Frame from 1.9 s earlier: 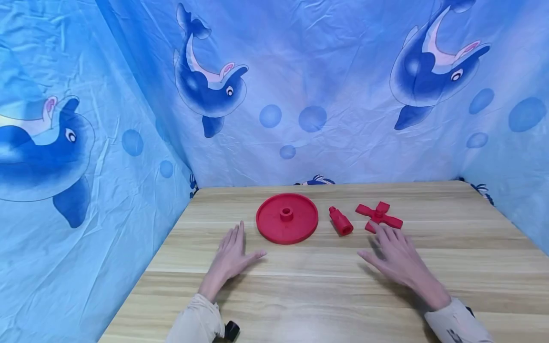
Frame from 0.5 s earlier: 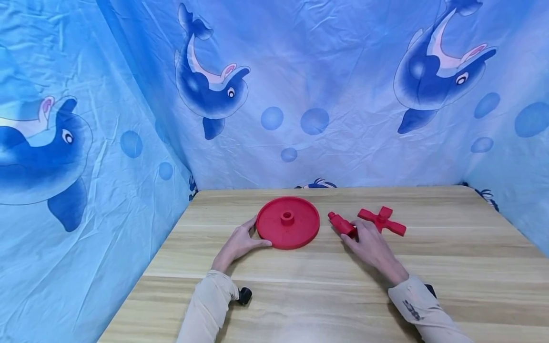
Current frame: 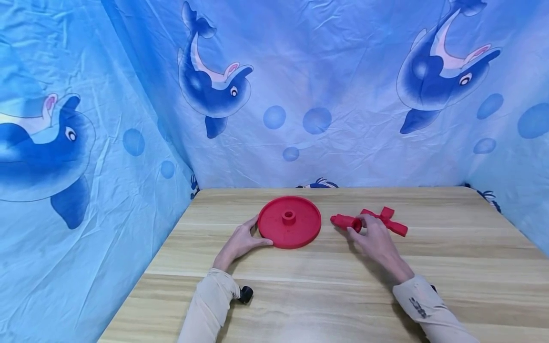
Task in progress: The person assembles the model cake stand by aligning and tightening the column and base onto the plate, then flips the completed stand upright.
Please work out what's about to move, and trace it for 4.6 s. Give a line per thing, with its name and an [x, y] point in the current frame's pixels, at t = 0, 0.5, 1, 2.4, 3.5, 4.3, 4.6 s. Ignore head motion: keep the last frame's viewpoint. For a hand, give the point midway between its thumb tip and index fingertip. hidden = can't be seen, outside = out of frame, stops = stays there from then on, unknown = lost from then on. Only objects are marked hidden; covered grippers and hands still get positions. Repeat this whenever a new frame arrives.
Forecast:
red cylindrical column: [346, 222] [342, 214] [327, 208] [303, 206] [291, 207] stops
right hand: [349, 226] [346, 215] [330, 209] [303, 203] [285, 200] stops

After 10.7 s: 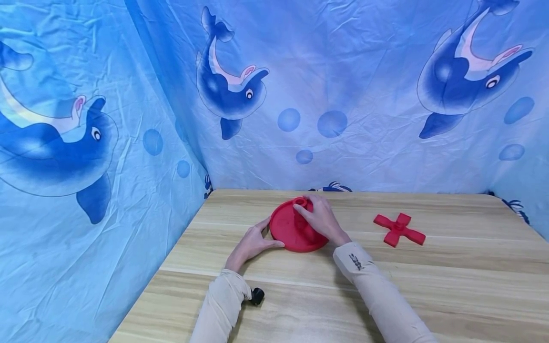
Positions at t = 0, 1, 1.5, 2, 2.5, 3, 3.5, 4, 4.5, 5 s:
right hand: [295, 203] [295, 202] [294, 203] [295, 203] [298, 204] [315, 206] [335, 206] [359, 211] [388, 214] [409, 219]

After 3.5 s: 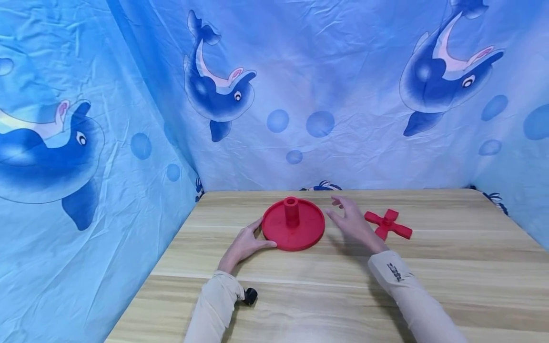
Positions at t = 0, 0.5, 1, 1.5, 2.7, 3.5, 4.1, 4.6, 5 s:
red cross-shaped base: [387, 224] [387, 224] [387, 224] [387, 224] [386, 225] [384, 223] [370, 219] [360, 218] [349, 219]
right hand: [325, 205] [348, 209] [376, 211] [395, 215] [400, 234] [398, 230] [385, 227] [373, 227] [363, 227]

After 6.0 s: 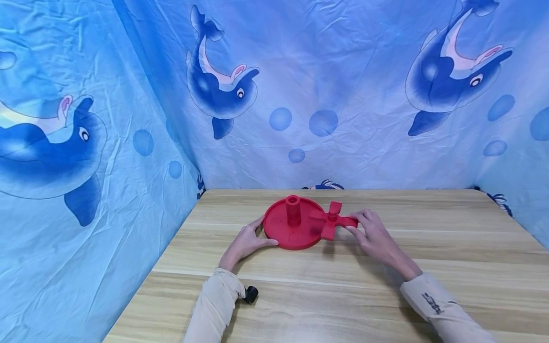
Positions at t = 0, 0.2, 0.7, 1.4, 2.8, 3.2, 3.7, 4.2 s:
red cross-shaped base: [332, 219] [328, 219] [319, 220] [309, 218] [293, 206] [292, 199] stops
right hand: [344, 225] [340, 225] [330, 225] [320, 221] [303, 203] [303, 201] [301, 201] [299, 206]

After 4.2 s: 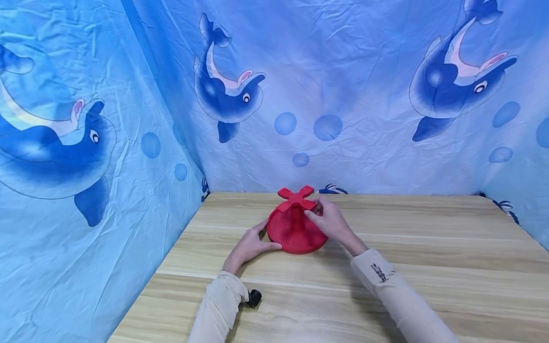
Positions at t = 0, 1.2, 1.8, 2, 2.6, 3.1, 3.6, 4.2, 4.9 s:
right hand: [303, 209] [310, 200] [307, 204] [304, 209] [312, 200] [312, 200] [310, 203] [305, 210] [309, 208]

